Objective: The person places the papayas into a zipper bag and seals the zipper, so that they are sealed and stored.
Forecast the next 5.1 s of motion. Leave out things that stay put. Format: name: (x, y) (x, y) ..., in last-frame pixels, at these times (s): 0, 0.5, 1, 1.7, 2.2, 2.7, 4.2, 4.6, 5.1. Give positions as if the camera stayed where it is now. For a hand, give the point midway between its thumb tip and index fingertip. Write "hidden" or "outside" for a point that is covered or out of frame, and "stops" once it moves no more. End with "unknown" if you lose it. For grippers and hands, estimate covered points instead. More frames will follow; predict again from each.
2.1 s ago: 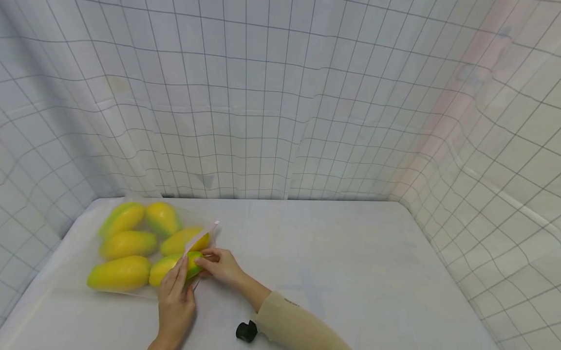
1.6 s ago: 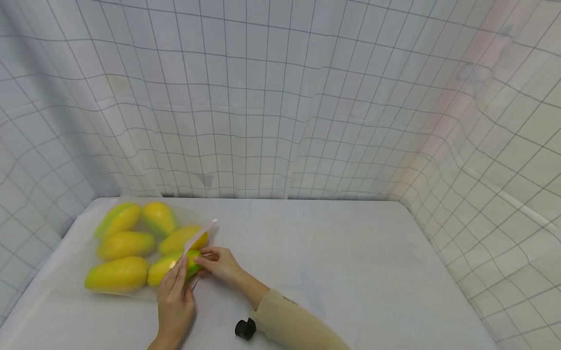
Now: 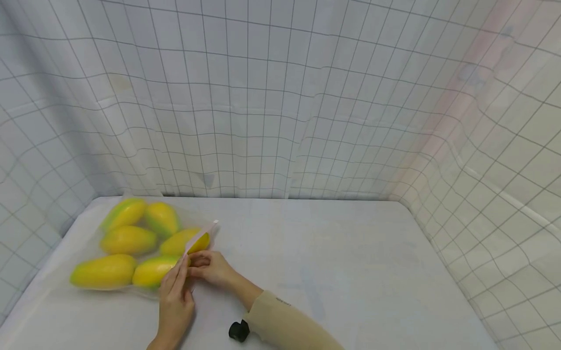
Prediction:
clear zipper bag of papayas: (135, 247) (134, 247) (136, 249) (144, 253) stops
yellow-green papaya: (160, 271) (161, 272) (161, 272) (170, 275) (170, 276) (168, 276) (178, 279) stops
left hand: (179, 272) (178, 272) (180, 271) (192, 274) (196, 275) (194, 251) (212, 215) stops
right hand: (178, 265) (195, 251) (214, 232) (212, 227) (210, 229) (209, 229) (211, 227) (214, 223) (213, 221)

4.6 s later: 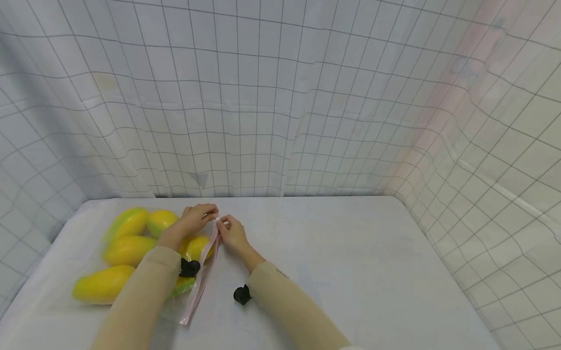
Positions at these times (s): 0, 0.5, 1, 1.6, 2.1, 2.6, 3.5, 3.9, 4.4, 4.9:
clear zipper bag of papayas: (139, 259) (139, 258) (138, 258) (139, 260) (139, 261) (141, 263) (150, 267) stops
yellow-green papaya: (173, 283) (173, 283) (173, 284) (173, 289) (174, 291) (177, 292) (184, 294) (185, 294) (188, 295) (189, 295)
right hand: (209, 223) (208, 222) (202, 238) (200, 252) (195, 270) (196, 283) (205, 300) (207, 311) (210, 315) (211, 314)

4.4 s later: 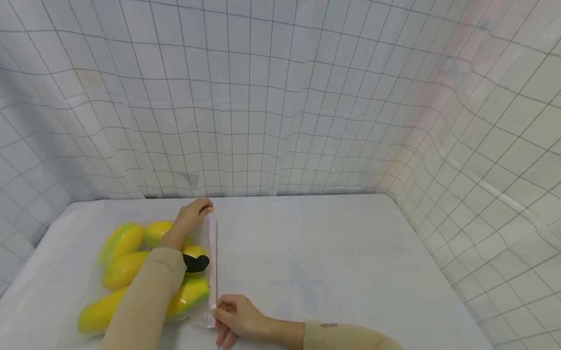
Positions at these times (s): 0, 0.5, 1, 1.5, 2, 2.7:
clear zipper bag of papayas: (145, 271) (144, 271) (144, 271) (146, 271) (148, 272) (162, 270)
yellow-green papaya: (181, 297) (182, 297) (180, 297) (180, 297) (180, 297) (196, 294)
left hand: (203, 209) (204, 209) (203, 209) (192, 205) unknown
right hand: (203, 316) (204, 316) (210, 253) (202, 250) (202, 249) (210, 247)

